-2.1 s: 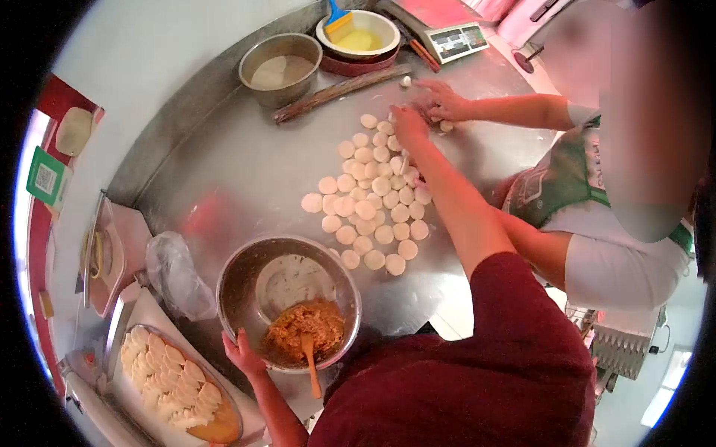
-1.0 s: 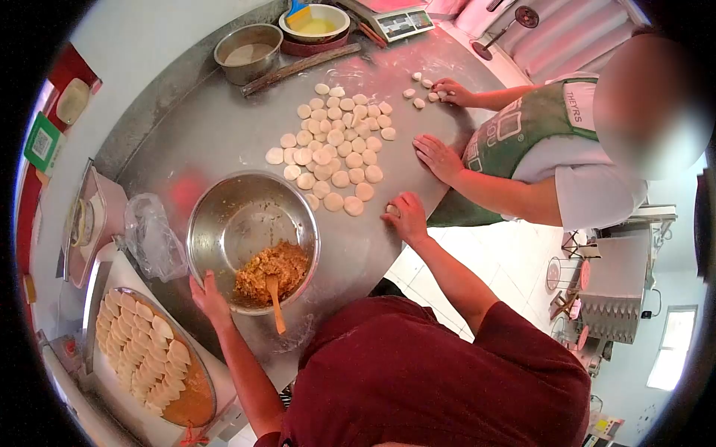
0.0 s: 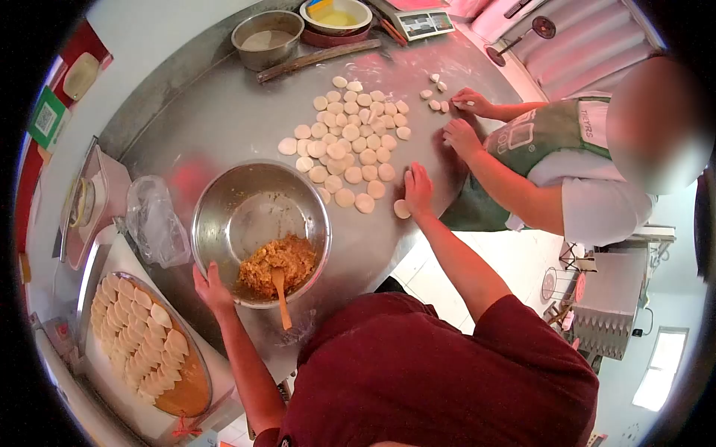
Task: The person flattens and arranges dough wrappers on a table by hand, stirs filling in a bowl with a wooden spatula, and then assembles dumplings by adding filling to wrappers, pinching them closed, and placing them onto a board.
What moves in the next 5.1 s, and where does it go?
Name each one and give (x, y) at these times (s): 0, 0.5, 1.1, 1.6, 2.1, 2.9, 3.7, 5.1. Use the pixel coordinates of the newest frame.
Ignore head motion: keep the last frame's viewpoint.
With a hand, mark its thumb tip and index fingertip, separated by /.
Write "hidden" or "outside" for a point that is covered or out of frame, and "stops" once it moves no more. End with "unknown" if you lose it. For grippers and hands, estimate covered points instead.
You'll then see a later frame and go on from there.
large steel mixing bowl: (262, 232) (262, 233) (259, 240) (259, 245) (260, 235) (261, 232) (262, 233) (258, 248)
small dough piece: (403, 208) (402, 209) (381, 127) hidden hidden hidden hidden hidden
small dough piece: hidden hidden hidden (401, 101) (393, 221) (398, 221) (400, 221) (420, 158)
right hand: (400, 178)/(407, 163) (405, 215)/(419, 199) (375, 135)/(385, 112) (407, 88)/(405, 87) (388, 228)/(395, 212) (401, 233)/(402, 219) (398, 190)/(407, 175) (410, 84)/(408, 79)

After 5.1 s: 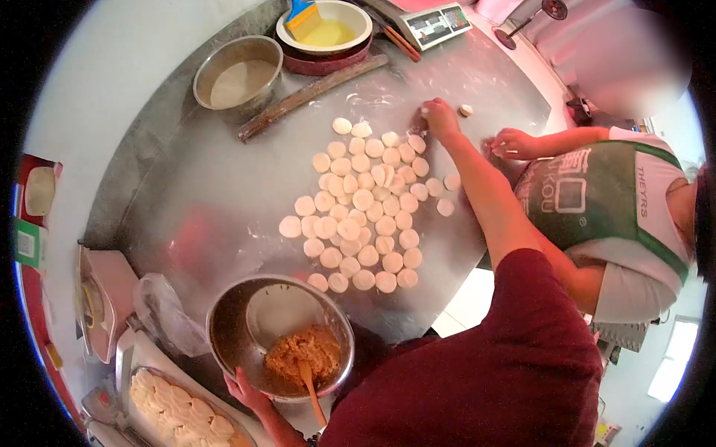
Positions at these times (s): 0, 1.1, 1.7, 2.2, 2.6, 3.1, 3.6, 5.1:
large steel mixing bowl: (280, 337) (280, 338) (281, 341) (280, 342) (281, 341) (282, 341) (281, 341) (287, 396)
small dough piece: (426, 111) (438, 269) (439, 263) (380, 164) hidden hidden hidden hidden
left hand: (236, 372)/(230, 361) (234, 367)/(231, 358) (236, 365)/(231, 355) (236, 369)/(231, 358) (236, 368)/(231, 358) (237, 369)/(233, 359) (238, 371)/(234, 360) (238, 419)/(223, 410)
right hand: (429, 113)/(426, 106) (429, 239)/(442, 218) (445, 264)/(452, 254) (372, 175)/(377, 158) (381, 310)/(376, 275) (349, 322)/(330, 301) (371, 292)/(377, 258) (360, 388)/(337, 387)

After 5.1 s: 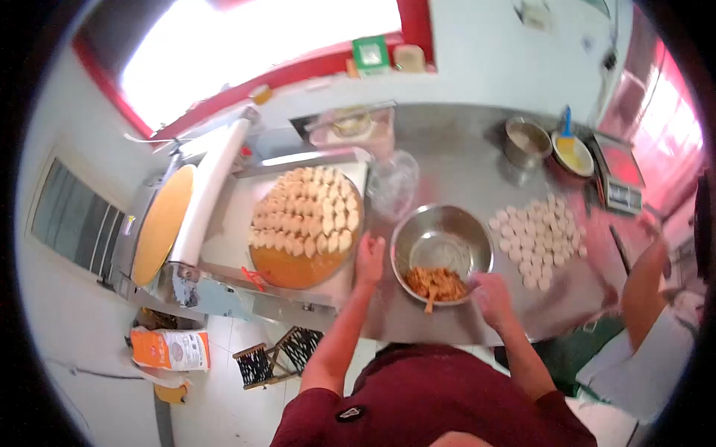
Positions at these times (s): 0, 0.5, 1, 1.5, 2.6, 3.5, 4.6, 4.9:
large steel mixing bowl: (442, 255) (442, 254) (442, 254) (442, 254) (443, 252) (443, 246) (456, 252) (458, 254)
wooden spatula: (431, 298) (432, 295) (462, 264) (440, 223) (444, 232) (427, 249) (434, 282) (452, 281)
left hand: (381, 241)/(369, 234) (392, 226)/(394, 234) (393, 223)/(396, 233) (392, 224)/(399, 231) (390, 221)/(394, 227) (388, 219)/(387, 227) (417, 228)/(407, 237) (419, 230)/(409, 239)
right hand: (475, 297)/(477, 273) (421, 314)/(421, 301) (472, 252)/(473, 258) (435, 201)/(440, 208) (446, 228)/(447, 228) (425, 245)/(428, 246) (440, 295)/(437, 293) (454, 282)/(451, 283)

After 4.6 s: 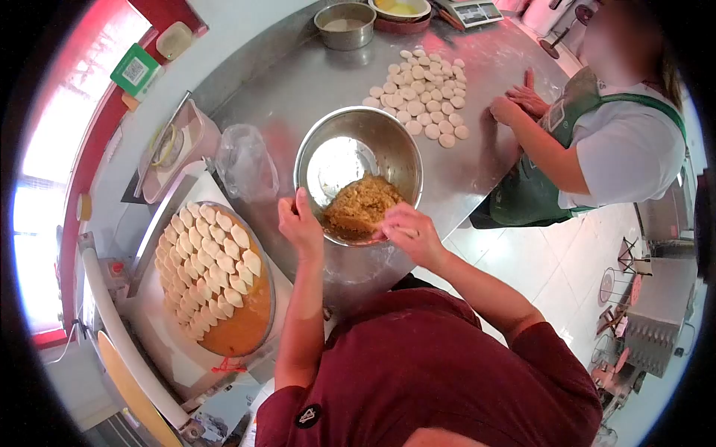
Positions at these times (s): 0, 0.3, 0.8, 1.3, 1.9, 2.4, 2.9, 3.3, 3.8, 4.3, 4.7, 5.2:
large steel mixing bowl: (359, 175) (362, 176) (369, 177) (365, 175) (363, 173) (365, 173) (345, 168) stops
wooden spatula: (366, 225) (381, 205) (368, 199) (371, 188) (395, 182) (393, 122) (379, 205) (381, 207) stops
round dumpling wrapper: hidden hidden hidden hidden hidden hidden hidden hidden hidden (530, 148) (530, 148) (460, 167)
left hand: (301, 190)/(299, 207) (305, 190)/(303, 207) (311, 185)/(306, 201) (304, 181)/(301, 197) (303, 179)/(300, 195) (303, 178)/(302, 192) (275, 182)/(284, 188) (249, 203)/(312, 158) (289, 167)/(334, 132) (276, 175)/(340, 121) (287, 144)/(316, 114) (309, 213)/(306, 202)
right hand: (385, 232)/(379, 232) (384, 205)/(382, 208) (377, 186)/(378, 188) (388, 210)/(382, 198) (403, 196)/(399, 185) (405, 120)/(402, 120) (390, 236)/(387, 213) (352, 289)/(308, 165) (303, 236)/(297, 192) (356, 120)/(349, 111) (330, 203)/(294, 151) (455, 171)/(457, 167)

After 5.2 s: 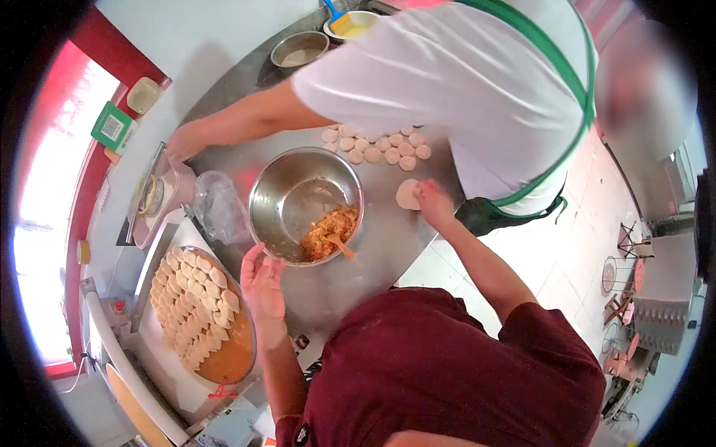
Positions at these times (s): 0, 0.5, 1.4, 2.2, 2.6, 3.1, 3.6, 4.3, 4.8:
wooden spatula: (341, 246) (341, 246) (341, 246) (319, 232) (325, 233) (317, 208) (299, 229) (331, 225) (330, 232)
round dumpling wrapper: (411, 194) (402, 213) (195, 281) (206, 253) (212, 253) (210, 246) (233, 222) (218, 238) (219, 243)
left hand: (264, 259)/(261, 248) (282, 251)/(280, 240) (243, 258)/(241, 244) (235, 252)/(244, 239) (236, 254)/(245, 240) (228, 249)/(245, 232) (240, 220)/(278, 203) (230, 239)/(257, 220) (231, 243)/(258, 224)
right hand: (415, 194)/(418, 190) (413, 209)/(424, 203) (361, 252)/(336, 231) (319, 231)/(322, 228) (324, 228)/(329, 231) (333, 190)/(329, 195) (329, 252)/(310, 244) (339, 214)/(338, 215) (334, 220)/(335, 223)

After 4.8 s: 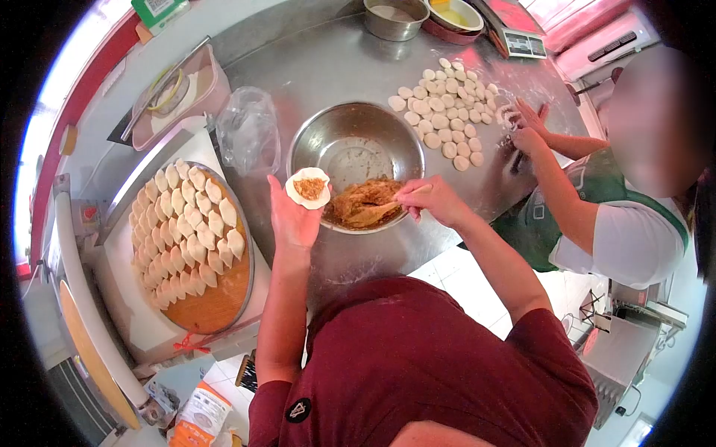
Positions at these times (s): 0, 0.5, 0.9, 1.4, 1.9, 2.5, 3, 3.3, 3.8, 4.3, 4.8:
wooden spatula: (388, 207) (372, 180) (362, 195) (399, 222) stops
round dumpling wrapper: (309, 188) (331, 188) (340, 183) (360, 187) (378, 198) (387, 184) (380, 182) (380, 184) (393, 206) (390, 207) (387, 201)
left hand: (268, 179)/(307, 168) (290, 174)/(331, 167) (300, 169)/(339, 167) (315, 171)/(357, 170) (345, 174)/(386, 179) (384, 183)/(379, 164) (373, 175)/(375, 174) (371, 178)/(373, 176) (387, 181)/(395, 208) (380, 179)/(396, 200) (379, 176)/(391, 186)
right hand: (401, 197)/(398, 199) (402, 190)/(395, 178) (389, 225)/(379, 210) (389, 227)/(385, 207) (390, 202)/(389, 194) (392, 187)/(392, 174) (377, 199)/(380, 159) (382, 194)/(381, 166) (397, 171)/(361, 190) (397, 171)/(358, 188) (392, 170)/(359, 178)

